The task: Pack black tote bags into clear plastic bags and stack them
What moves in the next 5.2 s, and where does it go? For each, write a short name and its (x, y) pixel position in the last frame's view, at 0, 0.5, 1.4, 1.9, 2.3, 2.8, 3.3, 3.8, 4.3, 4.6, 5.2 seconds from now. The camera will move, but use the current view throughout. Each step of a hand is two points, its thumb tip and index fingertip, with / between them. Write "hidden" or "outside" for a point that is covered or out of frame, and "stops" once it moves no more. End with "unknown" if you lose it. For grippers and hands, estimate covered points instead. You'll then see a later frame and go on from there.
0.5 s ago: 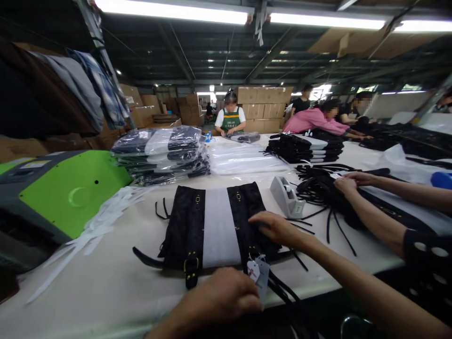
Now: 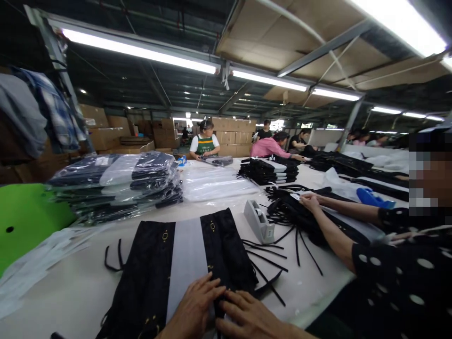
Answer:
left hand: (205, 308)/(225, 289) (204, 300)/(206, 312) (239, 280)/(228, 257) (220, 256)/(220, 258) (198, 287)/(213, 276) (196, 277)/(213, 269) (201, 265)/(207, 267) (195, 271)/(204, 259) (196, 275)/(199, 272) (194, 275)/(200, 270) (200, 276)/(203, 270)
right hand: (228, 329)/(214, 323) (224, 336)/(222, 330) (236, 260)/(233, 257) (223, 260)/(222, 264) (229, 258)/(225, 248) (215, 304)/(204, 310) (212, 243)/(213, 242) (203, 246)/(201, 245) (215, 272)/(221, 261) (217, 278)/(220, 263) (227, 257)/(232, 259)

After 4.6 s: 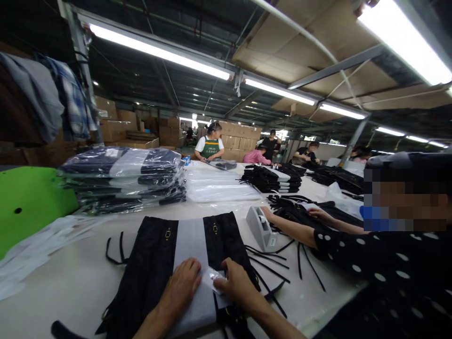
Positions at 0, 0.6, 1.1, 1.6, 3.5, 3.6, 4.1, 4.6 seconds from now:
left hand: (196, 277)/(201, 273) (202, 279)/(206, 273) (223, 301)/(223, 290) (222, 280)/(223, 277) unknown
right hand: (219, 283)/(221, 267) (231, 261)/(235, 264) (233, 259)/(240, 251) (224, 268)/(224, 271) (215, 271)/(212, 257) (214, 271)/(211, 256) (212, 270)/(211, 254) (212, 268)/(211, 254)

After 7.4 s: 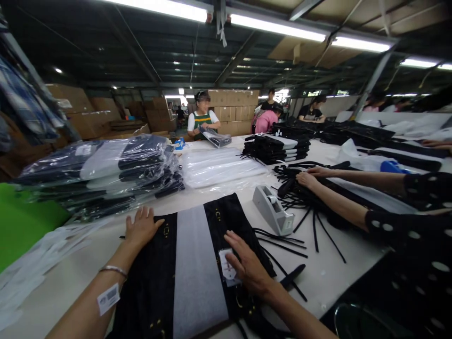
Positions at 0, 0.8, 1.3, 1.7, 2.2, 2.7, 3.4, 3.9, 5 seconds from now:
black tote bag with white paper band: (196, 268) (191, 271) (192, 258) (191, 258) (193, 256) (196, 252) (190, 241) (192, 241) (204, 244)
left hand: (162, 218)/(154, 209) (236, 214)/(238, 212) (233, 204)/(228, 190) (225, 201)/(222, 196) (226, 205)/(223, 197) (225, 203)/(221, 197) (233, 198)/(229, 200) (226, 195)/(225, 197) (153, 203)/(149, 220)
right hand: (230, 251)/(228, 235) (249, 242)/(249, 235) (236, 226)/(238, 220) (237, 226)/(233, 224) (212, 182)/(214, 173) (228, 196)/(223, 194) (235, 203)/(231, 199) (218, 187)/(218, 183) (226, 192)/(229, 203)

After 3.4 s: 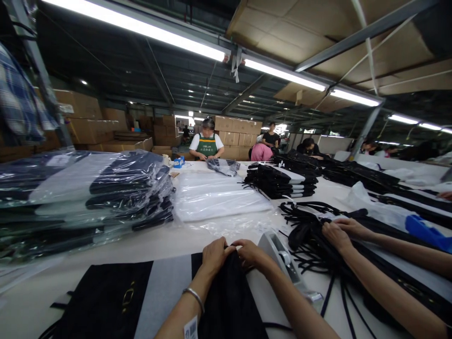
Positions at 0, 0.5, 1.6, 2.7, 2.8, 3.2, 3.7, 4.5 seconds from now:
black tote bag with white paper band: (164, 306) (166, 308) (183, 316) (182, 321) (179, 298) stops
left hand: (231, 247)/(226, 248) (222, 240)/(221, 242) (119, 253)/(105, 281) (118, 296)/(141, 280) (117, 299)/(139, 281) (116, 297)/(140, 279) (132, 282)/(133, 266) (200, 216)/(200, 216)
right hand: (234, 256)/(229, 248) (214, 231)/(215, 223) (224, 238)/(225, 254) (231, 250)/(236, 241) (234, 242)/(239, 233) (316, 137)/(313, 138) (218, 241)/(223, 231) (218, 239)/(222, 229)

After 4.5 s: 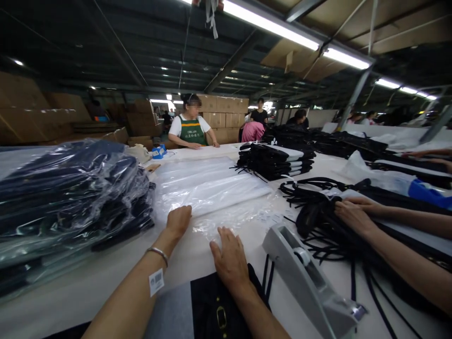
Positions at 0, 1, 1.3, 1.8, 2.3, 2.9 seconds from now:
left hand: (189, 216)/(189, 215) (187, 220)/(184, 222) (185, 219)/(182, 218) (190, 218)/(187, 224) (191, 224)/(190, 226) (182, 209)/(182, 209)

